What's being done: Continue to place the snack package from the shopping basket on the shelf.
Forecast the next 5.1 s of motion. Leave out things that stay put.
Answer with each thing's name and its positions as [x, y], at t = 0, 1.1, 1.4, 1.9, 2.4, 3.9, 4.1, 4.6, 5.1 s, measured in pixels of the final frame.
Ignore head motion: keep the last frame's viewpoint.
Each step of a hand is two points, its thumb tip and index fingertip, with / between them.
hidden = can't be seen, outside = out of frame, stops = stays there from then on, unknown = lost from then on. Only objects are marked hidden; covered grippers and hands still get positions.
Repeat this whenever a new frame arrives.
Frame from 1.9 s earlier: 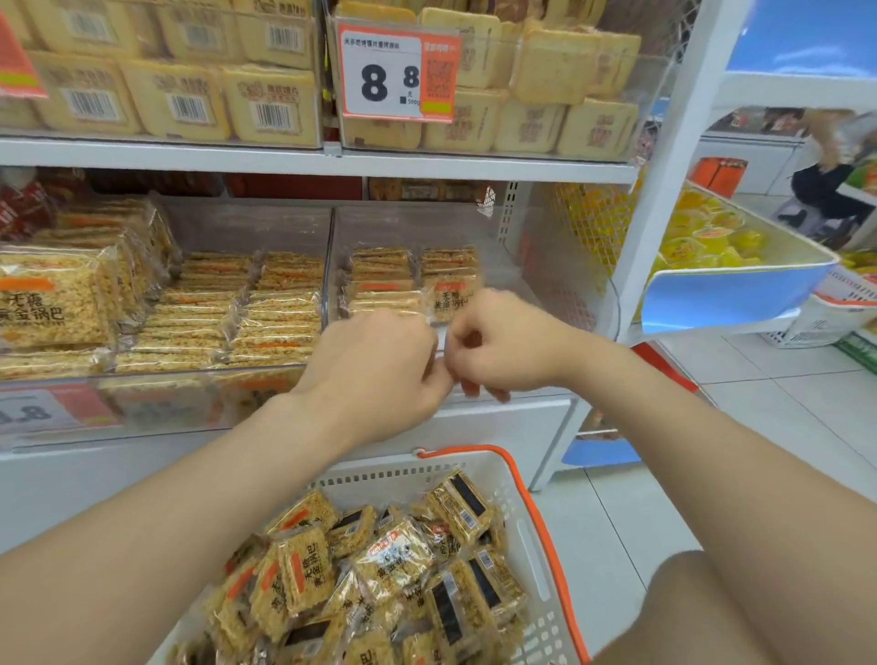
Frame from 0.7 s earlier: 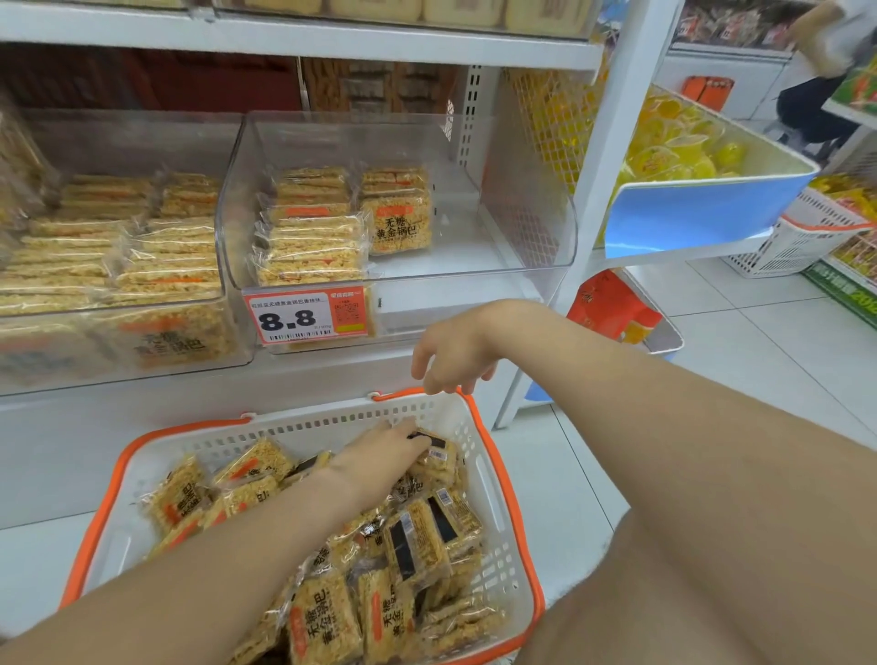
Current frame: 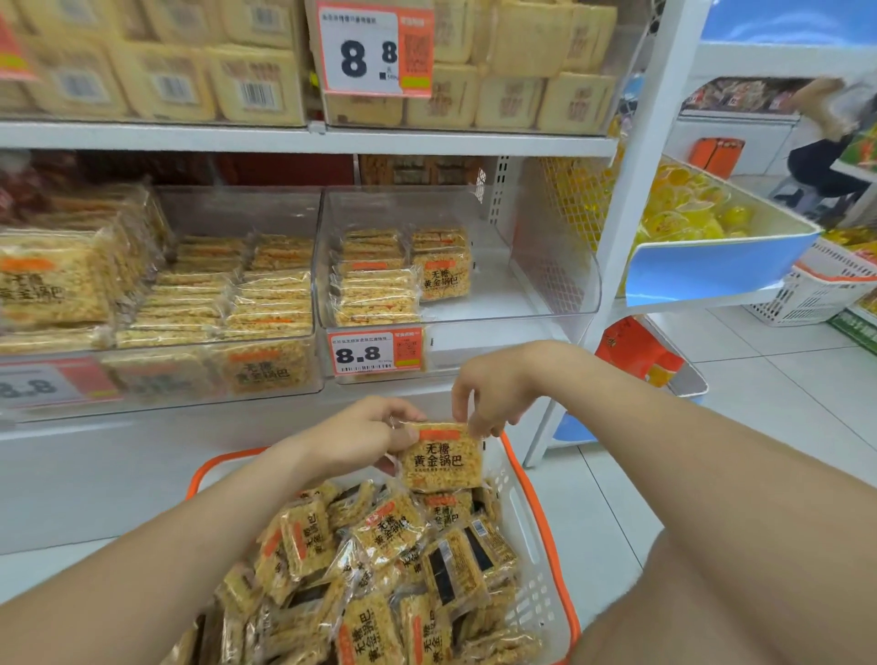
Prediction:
clear-wrapped rice cracker pack: [441, 458] [451, 282] [445, 284] stops
clear-wrapped rice cracker pack: [389, 528] [389, 528] [389, 528] [389, 528] [389, 528] [415, 515] [436, 470] [424, 430] [436, 320]
left hand: [417, 431]/[428, 430] [401, 296]/[393, 312] [425, 301]/[406, 278] [424, 296]/[411, 272] [420, 296]/[417, 289] [417, 505]/[421, 478] [437, 468]/[434, 443] [391, 420]/[412, 393] [405, 287]/[389, 253]
right hand: [466, 431]/[460, 421] [470, 277]/[461, 255] [457, 284]/[463, 257] [471, 276]/[454, 261] [474, 260]/[460, 276] [445, 447]/[443, 443] [453, 462]/[440, 433] [450, 425]/[441, 421] [434, 288]/[449, 314]

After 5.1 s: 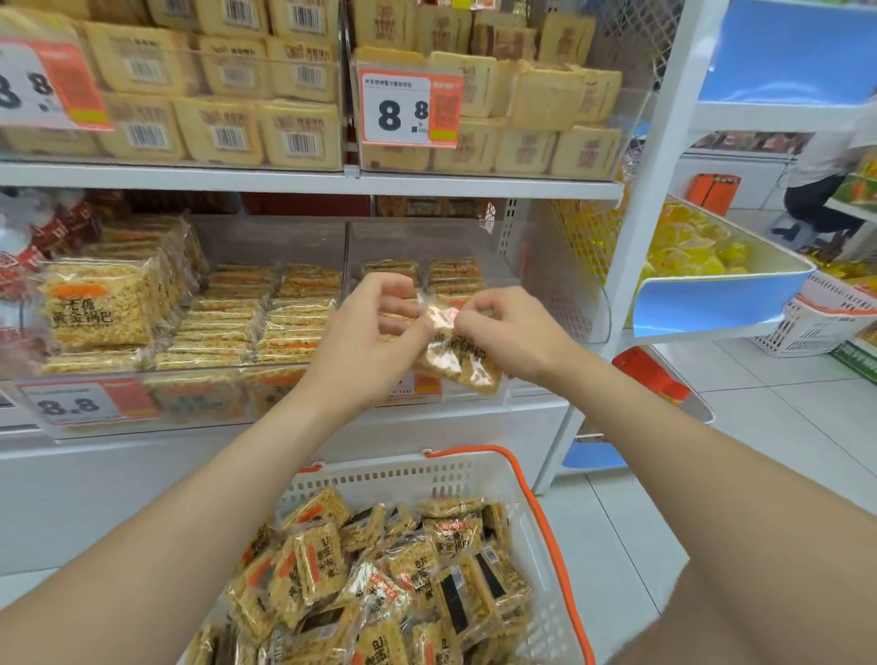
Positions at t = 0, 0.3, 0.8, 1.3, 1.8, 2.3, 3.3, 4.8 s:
clear-wrapped rice cracker pack: [458, 348] [484, 280] [471, 324] [460, 320] stops
clear-wrapped rice cracker pack: [463, 601] [463, 601] [463, 601] [463, 601] [463, 601] [463, 601] [490, 579] [473, 297]
left hand: [430, 317]/[415, 286] [427, 328]/[416, 303] [436, 333]/[418, 319] [453, 336]/[419, 318] [444, 349]/[440, 314] [436, 470]/[422, 467] [451, 564]/[472, 557] [424, 340]/[423, 321]
right hand: [456, 319]/[469, 343] [506, 265]/[501, 267] [485, 320]/[478, 303] [451, 318]/[475, 298] [477, 302]/[463, 304] [491, 484]/[504, 487] [490, 454]/[473, 458] [483, 260]/[488, 281]

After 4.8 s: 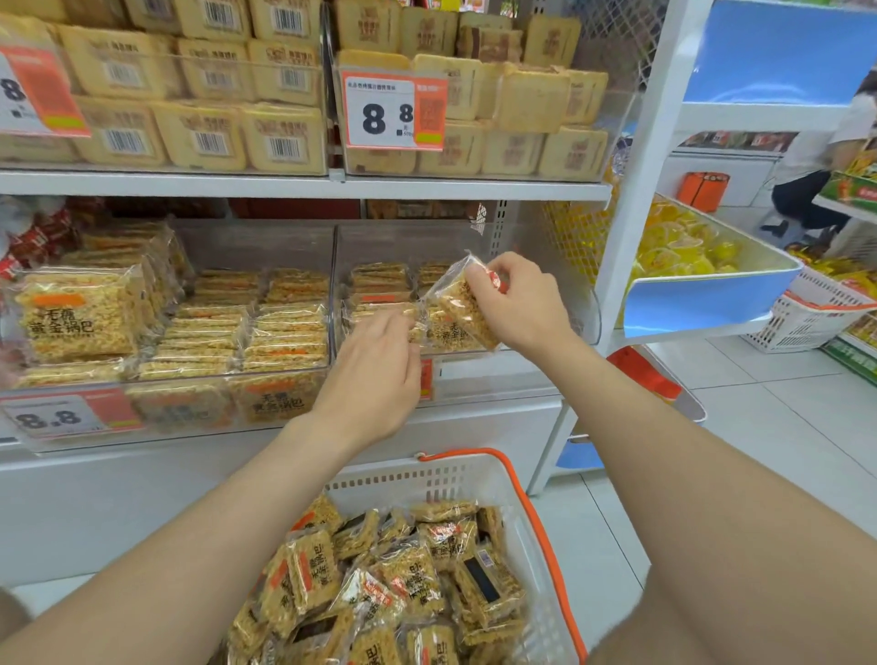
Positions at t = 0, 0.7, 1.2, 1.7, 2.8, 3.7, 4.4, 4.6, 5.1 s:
clear-wrapped rice cracker pack: [463, 300] [457, 328] [446, 327] [449, 325] [462, 333] [462, 333] [462, 333] hidden hidden
clear-wrapped rice cracker pack: [319, 636] [319, 636] [319, 636] [319, 636] hidden [397, 481] [426, 400] [459, 319] [465, 333]
left hand: [413, 344]/[413, 326] [441, 361]/[403, 345] [438, 370]/[406, 335] [437, 372]/[410, 333] outside/[372, 613] [403, 437]/[409, 460] [406, 355]/[414, 363] [384, 310]/[397, 298] [431, 378]/[419, 325]
right hand: [471, 263]/[477, 284] [442, 332]/[455, 316] [448, 352]/[457, 302] [449, 353]/[469, 311] [437, 544]/[428, 545] [416, 452]/[437, 454] [424, 392]/[430, 387] [466, 307]/[473, 310] [482, 334]/[477, 321]

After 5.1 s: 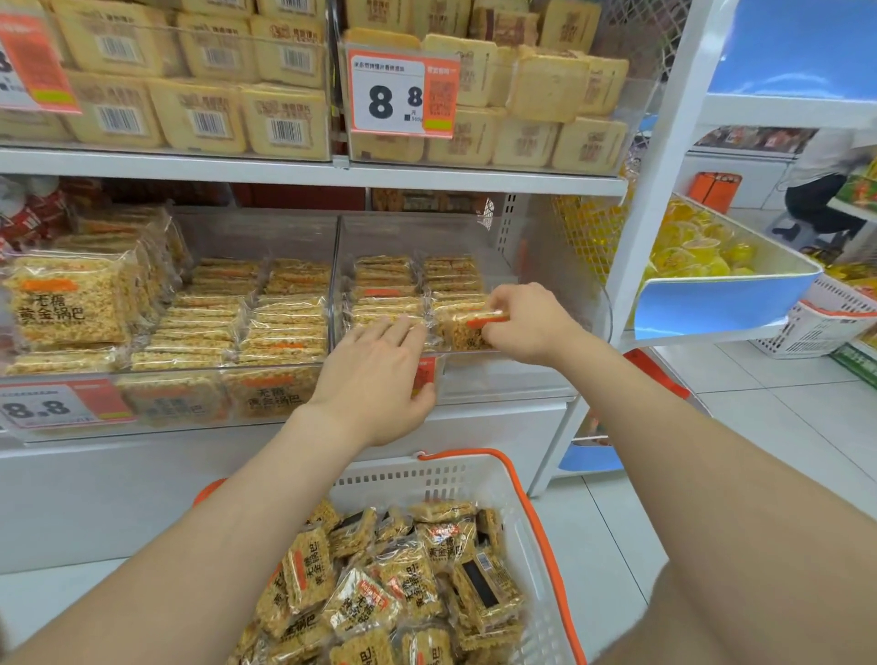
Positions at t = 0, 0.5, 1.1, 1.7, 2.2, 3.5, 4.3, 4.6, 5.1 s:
clear-wrapped rice cracker pack: [363, 651] [363, 651] [363, 651] outside [384, 618] [450, 368] [466, 351] stops
left hand: [434, 377]/[423, 321] [427, 382]/[424, 322] [389, 419]/[391, 417] [322, 658]/[405, 635] [375, 616]/[384, 576] [440, 382]/[436, 370] [406, 383]/[406, 363] [407, 384]/[407, 366] [402, 382]/[418, 352]
right hand: [488, 332]/[483, 319] [464, 338]/[488, 320] [442, 405]/[462, 415] [433, 532]/[440, 549] [431, 523]/[434, 538] [453, 349]/[443, 336] [464, 348]/[481, 340] [454, 347]/[500, 325] [499, 315]/[489, 322]

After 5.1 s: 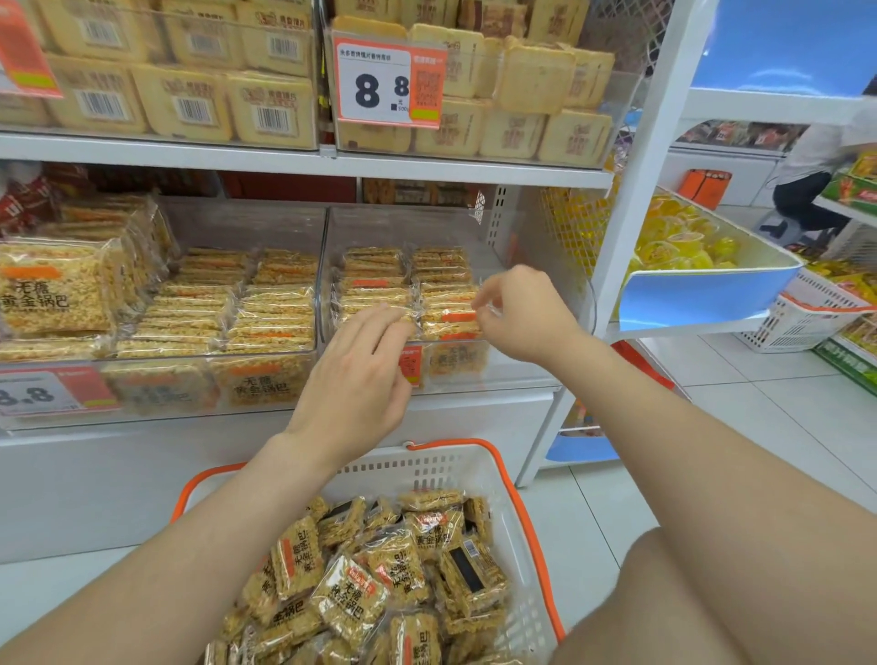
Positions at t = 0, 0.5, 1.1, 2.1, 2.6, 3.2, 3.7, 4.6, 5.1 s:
clear-wrapped rice cracker pack: [297, 557] [297, 557] [298, 557] [431, 449] [466, 294] [457, 341] [456, 351] [460, 357] [460, 357]
left hand: [389, 370]/[404, 340] [343, 514]/[340, 523] [298, 545]/[310, 511] [382, 414]/[396, 422] [393, 334]/[398, 324] [411, 352]/[400, 342] [410, 358]/[398, 336] [424, 383]/[419, 393] [480, 646]/[452, 648]
right hand: [485, 305]/[475, 312] [423, 486]/[425, 480] [373, 481]/[371, 471] [445, 455]/[440, 413] [482, 275]/[469, 265] [469, 318]/[454, 321] [465, 333]/[495, 324] [477, 393]/[485, 398] [518, 553]/[529, 556]

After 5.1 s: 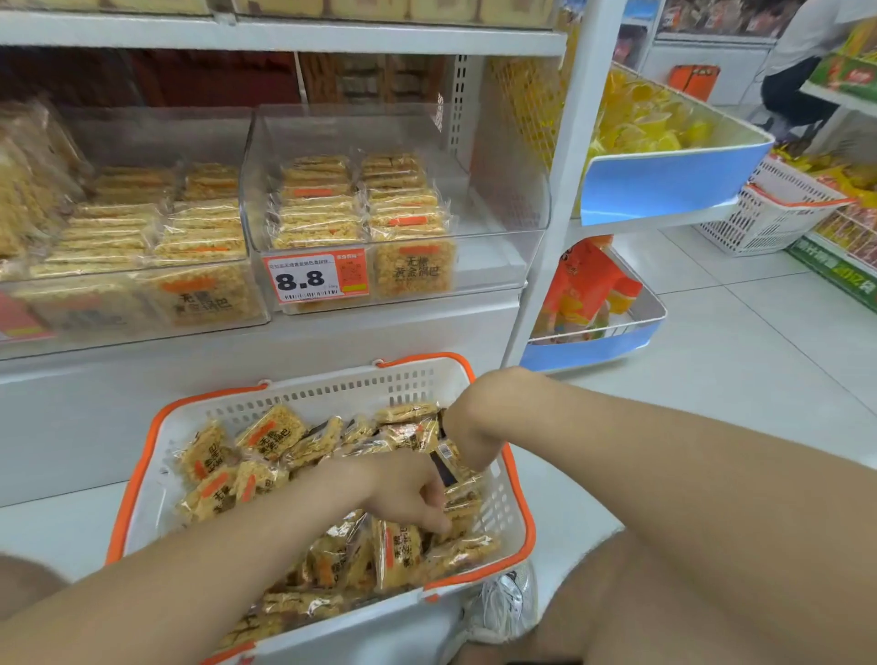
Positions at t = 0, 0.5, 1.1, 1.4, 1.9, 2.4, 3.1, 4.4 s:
clear-wrapped rice cracker pack: [459, 554] [451, 528] [404, 391] [408, 311] [462, 137] [442, 153] [434, 161] [441, 166]
left hand: [449, 525]/[423, 529] [438, 500]/[421, 513] [398, 326]/[396, 337] [370, 237]/[383, 243] [404, 197]/[388, 193] [411, 192]/[386, 182] [410, 196]/[387, 177] [410, 198]/[385, 184]
right hand: [478, 442]/[486, 441] [466, 415]/[475, 420] [438, 355]/[428, 357] [403, 277]/[418, 291] [486, 110]/[491, 122] [470, 159]/[465, 145] [454, 143]/[435, 130] [467, 177]/[441, 155]

